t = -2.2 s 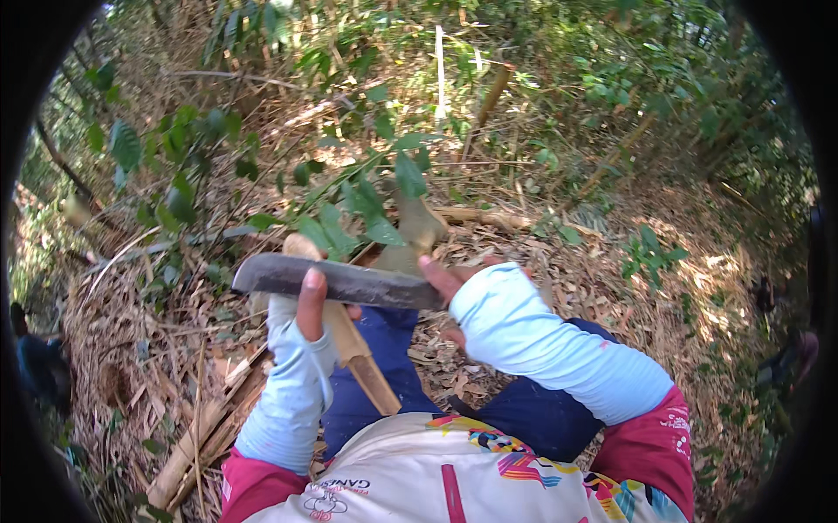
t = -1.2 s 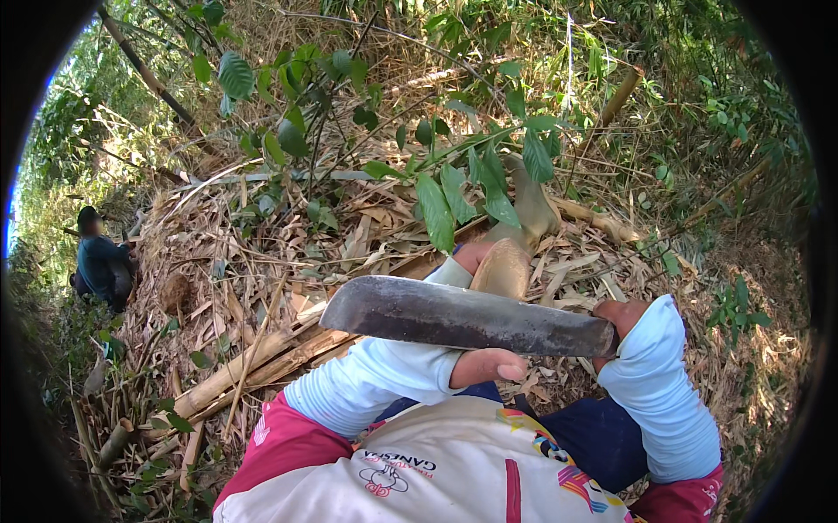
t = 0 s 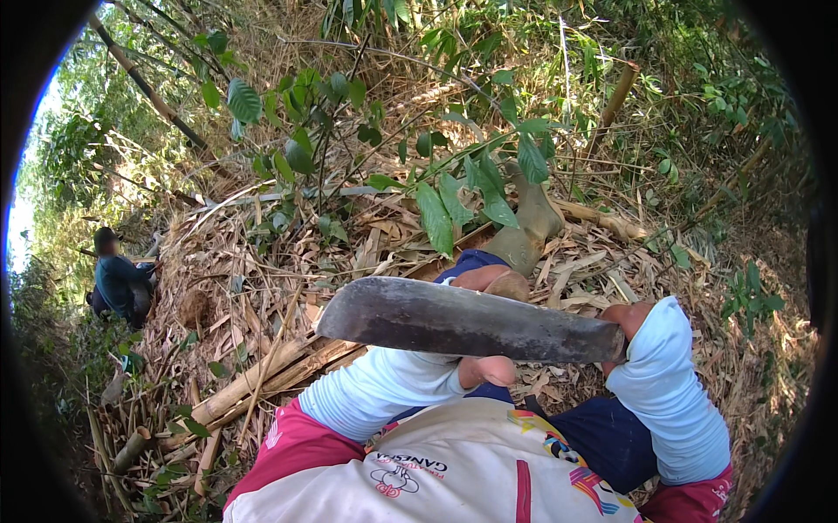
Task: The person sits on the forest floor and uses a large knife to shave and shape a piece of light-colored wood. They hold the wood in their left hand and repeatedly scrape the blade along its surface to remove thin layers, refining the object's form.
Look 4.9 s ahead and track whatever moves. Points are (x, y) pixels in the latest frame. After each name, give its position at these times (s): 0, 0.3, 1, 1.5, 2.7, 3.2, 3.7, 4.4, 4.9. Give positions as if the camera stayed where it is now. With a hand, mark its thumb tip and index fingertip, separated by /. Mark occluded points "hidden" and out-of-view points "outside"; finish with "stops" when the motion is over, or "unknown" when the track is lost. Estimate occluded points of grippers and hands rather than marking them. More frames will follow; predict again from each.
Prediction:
machete with wooden handle: (495, 328) (495, 330) (491, 341) (490, 345) (481, 339) (479, 344) (476, 345) (474, 337) (468, 324)
carved bamboo piece: (508, 289) (510, 293) (512, 309) (514, 313) (500, 307) (499, 310) (491, 307) (489, 303) (487, 295)
left hand: (507, 402)/(518, 302) (508, 409)/(518, 302) (489, 411)/(509, 314) (489, 417)/(508, 309) (488, 399)/(486, 291) (459, 374)/(481, 289) (441, 344)/(464, 286) (437, 337)/(472, 288) (452, 370)/(487, 306)
right hand: (606, 360)/(605, 325) (606, 363)/(605, 329) (603, 376)/(600, 334) (604, 378)/(598, 332) (593, 378)/(593, 343) (594, 383)/(594, 343) (592, 385)/(591, 347) (588, 381)/(588, 341) (572, 373)/(578, 341)

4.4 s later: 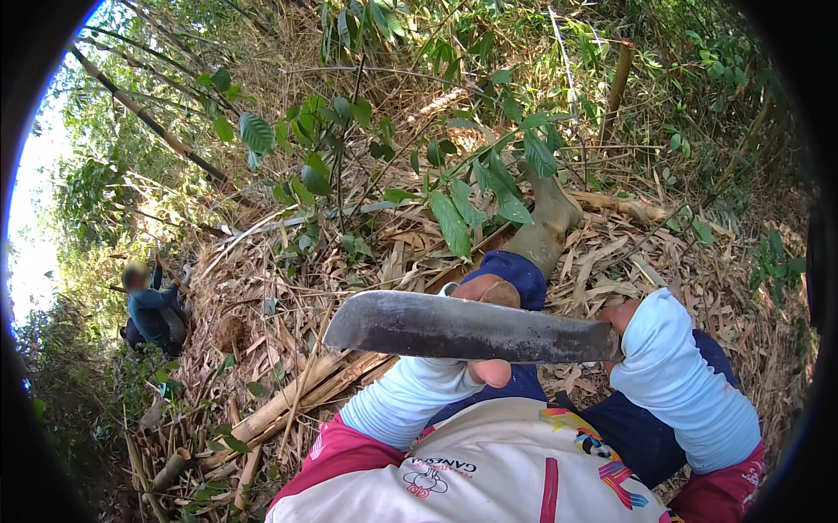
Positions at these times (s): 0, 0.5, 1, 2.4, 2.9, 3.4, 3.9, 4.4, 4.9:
machete with wooden handle: (495, 333) (487, 321) (488, 303) (508, 310) (607, 173) (588, 189) (573, 200) (574, 195) (602, 186)
carved bamboo piece: (500, 297) (493, 288) hidden hidden (477, 312) (475, 298) (461, 293) (452, 276) (459, 276)
left hand: (450, 333)/(485, 285) (464, 361)/(497, 300) (486, 353)/(482, 283) (514, 351)/(498, 298) (531, 344)/(490, 269) (521, 306)/(482, 246) (411, 228)/(438, 213) (328, 253)/(365, 217) (319, 262)/(352, 223)
right hand: (611, 367)/(607, 327) (594, 360)/(597, 328) (591, 362)/(588, 323) (618, 349)/(618, 316) (630, 298)/(639, 266) (626, 312)/(639, 278) (613, 320)/(625, 291) (600, 317)/(619, 289) (600, 303)/(619, 280)

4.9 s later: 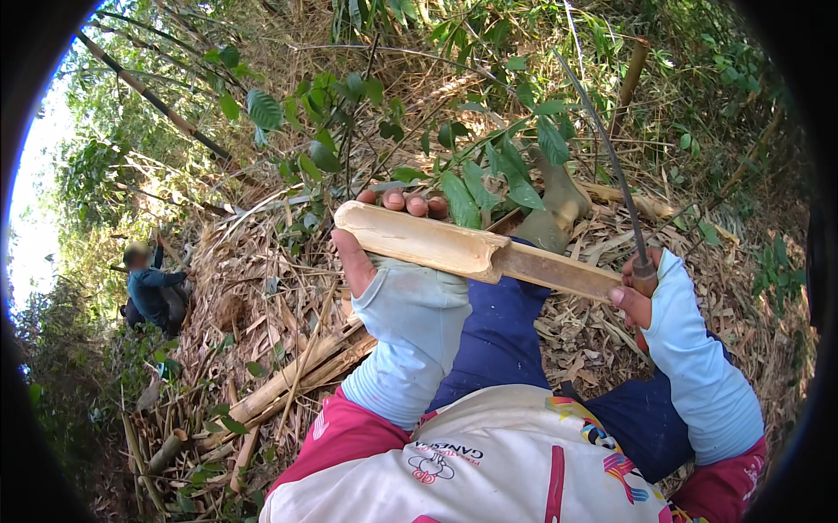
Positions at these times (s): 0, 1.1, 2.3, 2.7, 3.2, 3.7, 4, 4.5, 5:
machete with wooden handle: (619, 175) (742, 150) (760, 162) (731, 149) (648, 150) (564, 311) (561, 322) (556, 328) (551, 325)
carved bamboo piece: (477, 255) (579, 270) (641, 307) (621, 305) (595, 302) (618, 277) (614, 284) (599, 288) (601, 293)
left hand: (332, 233)/(368, 195) (441, 331)/(453, 328) (582, 384)/(592, 345) (640, 281)/(639, 277) (618, 273)/(614, 241) (634, 370)/(623, 275) (623, 374)/(621, 293) (610, 370)/(600, 297) (628, 379)/(588, 311)
right hand: (613, 291)/(632, 270) (685, 229)/(704, 200) (710, 243)/(717, 209) (687, 258)/(696, 224) (678, 263)/(691, 248) (666, 303)/(669, 284) (669, 305)/(671, 290) (666, 307)/(668, 297) (661, 309)/(663, 298)

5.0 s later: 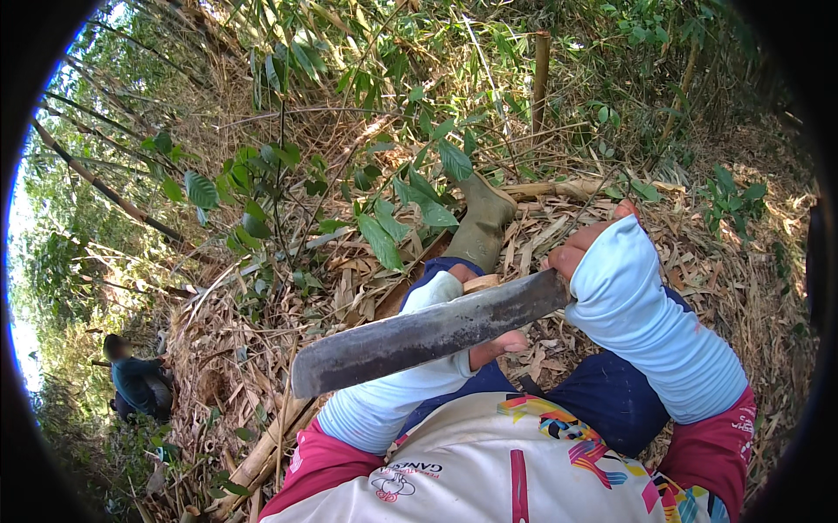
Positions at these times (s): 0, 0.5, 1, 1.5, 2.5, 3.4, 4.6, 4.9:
machete with wooden handle: (456, 324) (453, 322) (451, 318) (449, 306) (449, 340) (449, 343) (452, 332) (452, 333)
left hand: (532, 353)/(480, 302) (529, 345)/(495, 300) (517, 341)/(495, 297) (525, 338)/(503, 292) (518, 360)/(486, 313) (516, 360)/(492, 317) (524, 352)/(504, 302) (518, 350)/(500, 304)
right hand: (566, 278)/(564, 268) (558, 278)/(560, 271) (557, 278)/(560, 267) (559, 277)/(558, 266) (549, 294)/(555, 287) (548, 297)/(553, 288) (559, 291)/(559, 280) (564, 287)/(559, 275)

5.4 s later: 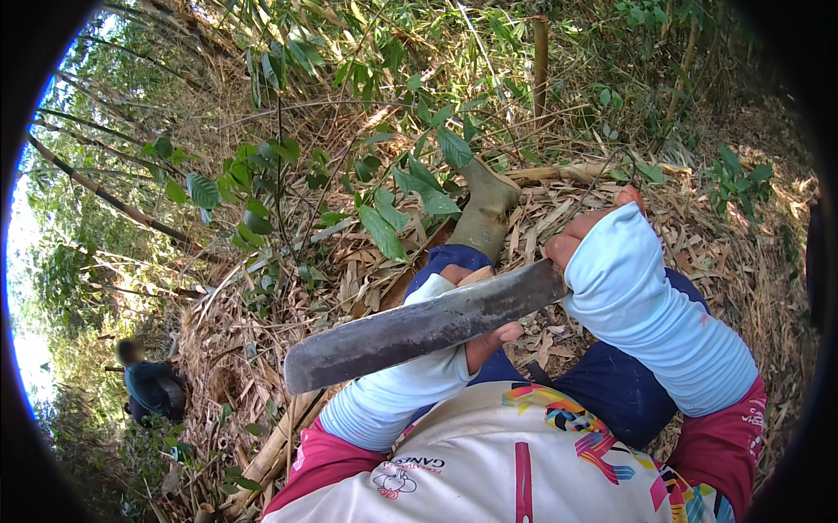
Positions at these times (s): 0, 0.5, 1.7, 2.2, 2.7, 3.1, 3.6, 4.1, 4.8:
machete with wooden handle: (450, 318) (451, 308) (449, 300) (448, 295) (438, 320) (434, 332) (430, 329) stops
carved bamboo piece: (477, 276) (479, 269) (480, 263) (482, 255) (496, 269) (502, 276) (501, 275) hidden hidden
left hand: (527, 333)/(503, 289) (515, 321)/(495, 272) (520, 315)/(505, 276) (521, 318)/(508, 266) (539, 335)/(507, 255) (539, 345)/(517, 272) (532, 349)/(500, 271) (532, 335)/(492, 269) (527, 345)/(495, 271)
right hand: (551, 268)/(564, 259) (539, 268)/(565, 246) (547, 267)/(558, 250) (553, 259)/(560, 245) (547, 274)/(556, 257) (547, 283)/(544, 269) (545, 279)/(541, 265) (534, 274)/(545, 260) (526, 288)/(545, 263)

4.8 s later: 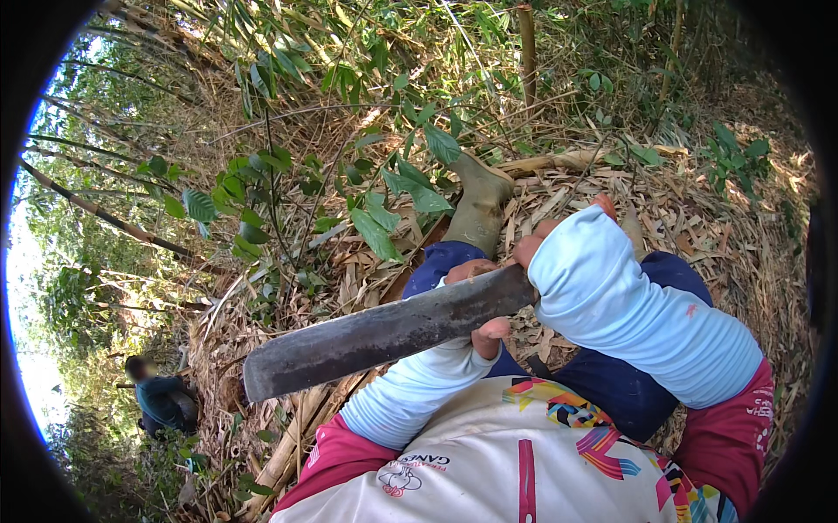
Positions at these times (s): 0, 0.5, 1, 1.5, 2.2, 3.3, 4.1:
machete with wooden handle: (419, 322) (417, 318) (415, 302) (413, 309) stops
left hand: (513, 340)/(480, 267) (516, 321)/(488, 268) (498, 300)/(479, 265) (511, 311)/(494, 266) (515, 333)/(474, 261) (508, 309)/(478, 256) (513, 319)/(470, 265)
right hand: (513, 282)/(532, 255) (518, 269)/(527, 256) (528, 265)/(528, 248) (521, 272)/(526, 252) (524, 268)/(521, 254) (524, 272)/(523, 252) (518, 273)/(522, 256)

